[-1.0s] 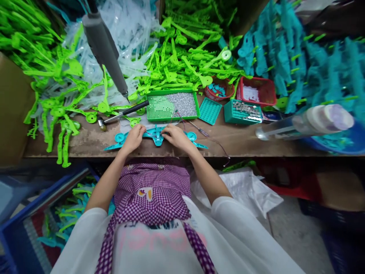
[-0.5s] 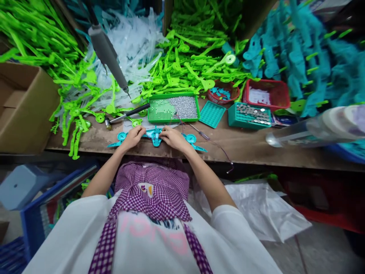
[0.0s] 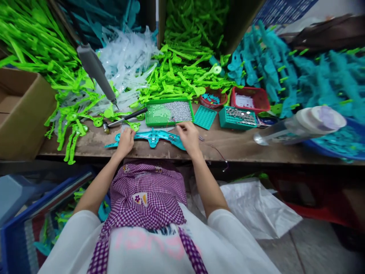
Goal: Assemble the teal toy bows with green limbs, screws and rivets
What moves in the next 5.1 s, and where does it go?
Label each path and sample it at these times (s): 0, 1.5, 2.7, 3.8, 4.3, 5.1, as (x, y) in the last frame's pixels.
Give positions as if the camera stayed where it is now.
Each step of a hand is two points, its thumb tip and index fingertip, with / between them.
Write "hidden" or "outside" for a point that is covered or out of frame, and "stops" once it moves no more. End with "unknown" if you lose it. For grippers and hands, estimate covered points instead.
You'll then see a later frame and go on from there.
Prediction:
teal toy bow body: (153, 138) (158, 143) (164, 143) (159, 139) stops
right hand: (175, 126)/(172, 126) (165, 133)/(168, 132) (167, 137)/(171, 138) (128, 140)/(126, 138) (96, 127)/(94, 129) (111, 118)/(111, 114)

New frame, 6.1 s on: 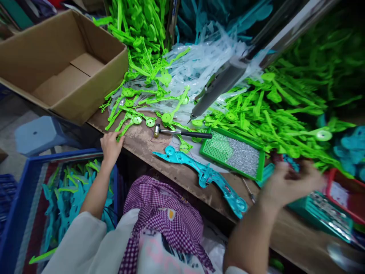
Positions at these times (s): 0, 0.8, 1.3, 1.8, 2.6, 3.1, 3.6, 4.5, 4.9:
teal toy bow body: (205, 174) (205, 174) (205, 174) (206, 173) (206, 170) (210, 169) (212, 168) (212, 168) (217, 171)
green bow limb with disc: (223, 155) (260, 166) (295, 171) stops
green bow limb with disc: hidden hidden hidden hidden (158, 111) (159, 139) (143, 139) (156, 129) (162, 139)
small black-handled hammer: (182, 133) (182, 133) (182, 133) (182, 133) (182, 133) (182, 133) (182, 133) (213, 124) (220, 129)
left hand: (125, 137)/(123, 133) (119, 126)/(119, 124) (117, 114)/(114, 108) (138, 112)/(137, 108) (158, 124)/(161, 120) (158, 148)/(157, 145) (146, 153)/(143, 152) (159, 139)/(156, 139) (160, 148)/(157, 148)

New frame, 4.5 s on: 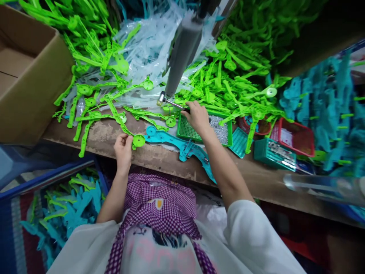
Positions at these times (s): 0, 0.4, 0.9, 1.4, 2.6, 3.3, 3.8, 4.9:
teal toy bow body: (185, 149) (191, 152) (191, 156) (189, 157) (169, 146) (179, 147) stops
green bow limb with disc: (252, 132) (252, 132) (252, 132) (252, 132) (252, 132) (229, 143) (223, 145) (249, 187)
green bow limb with disc: (124, 127) (133, 136) (138, 141) (138, 139) (125, 126) (131, 133) stops
small black-handled hammer: (181, 107) (189, 110) stops
left hand: (131, 136)/(129, 137) (136, 145)/(133, 146) (139, 149)/(138, 139) (140, 148)/(143, 145) (138, 140)/(133, 136) (203, 153)/(201, 135) (213, 151)/(204, 144) (225, 167)/(223, 167)
right hand: (183, 111)/(184, 108) (159, 147)/(161, 146) (171, 145)/(171, 151) (154, 150)/(155, 145) (240, 139)/(233, 139) (246, 149)/(242, 144) (237, 165)/(236, 162) (258, 185)/(244, 175)

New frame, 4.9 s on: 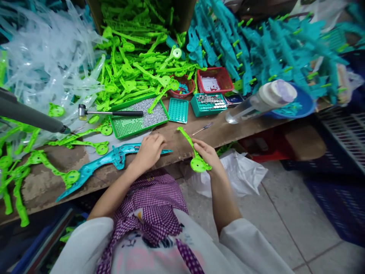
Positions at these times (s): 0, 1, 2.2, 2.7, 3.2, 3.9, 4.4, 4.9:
teal toy bow body: (118, 155) (126, 159) (124, 160) (120, 160) (123, 162) (124, 163) (124, 163) (121, 169)
green bow limb with disc: (192, 150) (169, 137) (169, 137) (164, 144) stops
green bow limb with disc: (58, 172) (58, 172) (58, 172) (58, 172) (58, 172) (58, 172) (58, 172) (71, 180)
left hand: (164, 147)/(165, 147) (154, 163)/(154, 164) (152, 162)/(153, 163) (143, 166)/(144, 163) (110, 174)/(101, 166) (87, 209)/(90, 204) (50, 202)/(53, 200) (68, 182)/(71, 173)
right hand: (193, 146)/(188, 141) (166, 134)/(171, 128) (161, 143)/(162, 144) (143, 180)/(141, 156) (170, 115)/(168, 112) (179, 127)/(179, 126) (135, 150)/(130, 136) (105, 179)/(97, 172)

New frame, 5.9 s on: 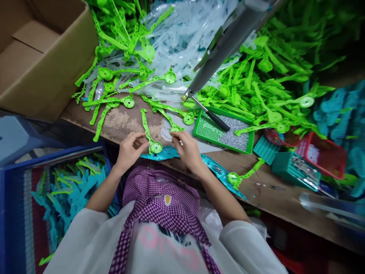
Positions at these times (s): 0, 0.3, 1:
left hand: (149, 142)/(147, 135) (158, 143)/(158, 138) (152, 145)/(151, 141)
right hand: (173, 137)/(167, 133) (169, 144)/(161, 141) (152, 145)/(152, 146)

